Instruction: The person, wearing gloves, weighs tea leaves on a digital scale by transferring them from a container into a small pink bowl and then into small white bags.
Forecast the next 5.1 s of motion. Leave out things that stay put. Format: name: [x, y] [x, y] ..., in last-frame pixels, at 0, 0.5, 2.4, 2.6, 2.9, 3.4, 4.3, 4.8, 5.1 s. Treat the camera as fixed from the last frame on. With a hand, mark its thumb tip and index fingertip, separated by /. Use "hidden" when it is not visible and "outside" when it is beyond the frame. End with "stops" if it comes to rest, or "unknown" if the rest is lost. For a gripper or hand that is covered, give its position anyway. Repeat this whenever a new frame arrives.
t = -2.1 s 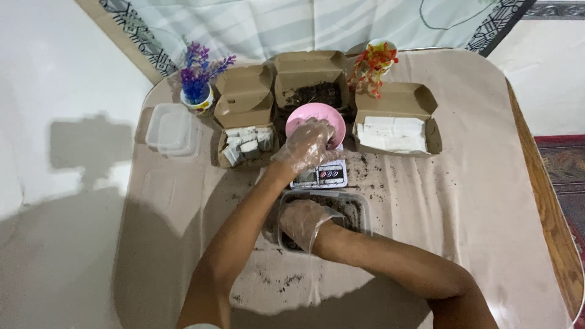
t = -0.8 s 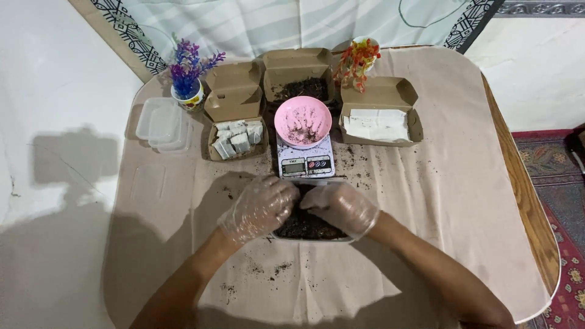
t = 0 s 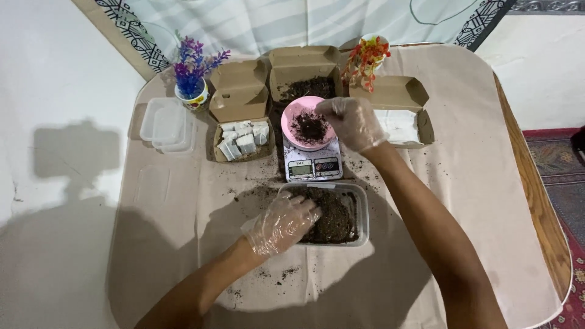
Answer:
left hand: [312, 209]/[314, 207] [307, 215]/[307, 210] [302, 215]/[301, 211] [303, 210]/[305, 207] [307, 213]/[318, 198] [314, 259]/[321, 181] [318, 255]/[319, 177] [320, 253]/[321, 176] [322, 248]/[320, 176]
right hand: [321, 114]/[312, 111] [336, 218]/[321, 205] [307, 222]/[306, 221] [306, 254]/[306, 255] [320, 273]/[316, 279] [304, 232]/[289, 228] [311, 175]/[306, 175] [312, 111]/[307, 107] [314, 112]/[310, 106]

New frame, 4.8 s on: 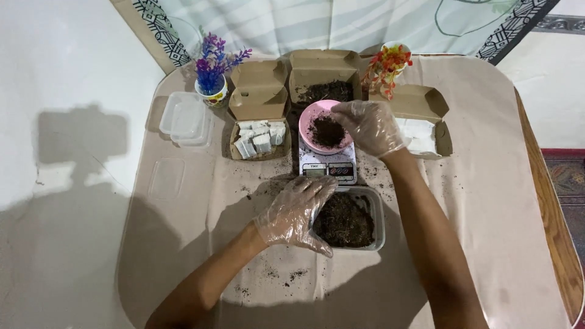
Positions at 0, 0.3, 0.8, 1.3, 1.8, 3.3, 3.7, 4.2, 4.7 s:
left hand: [333, 258]/[339, 181] [335, 254]/[339, 181] [330, 260]/[338, 184] [339, 245]/[344, 178] [332, 254]/[338, 183] stops
right hand: [334, 115]/[329, 111] [335, 117]/[331, 110] [330, 118]/[328, 117] [324, 128]/[325, 124] [327, 126]/[324, 127] [334, 102]/[330, 106] [348, 91]/[340, 89] [341, 96]/[336, 89] [365, 84]/[362, 76]

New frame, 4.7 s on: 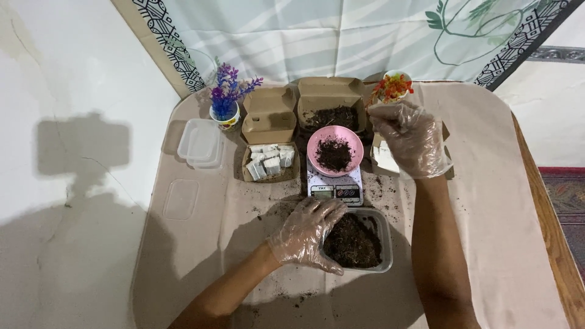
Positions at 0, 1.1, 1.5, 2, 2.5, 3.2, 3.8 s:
right hand: [373, 119]/[369, 112] [366, 128]/[361, 133] [374, 131]/[369, 139] [360, 140]/[358, 143] [365, 138]/[361, 143] [367, 144]/[367, 149] [364, 133]/[371, 139]

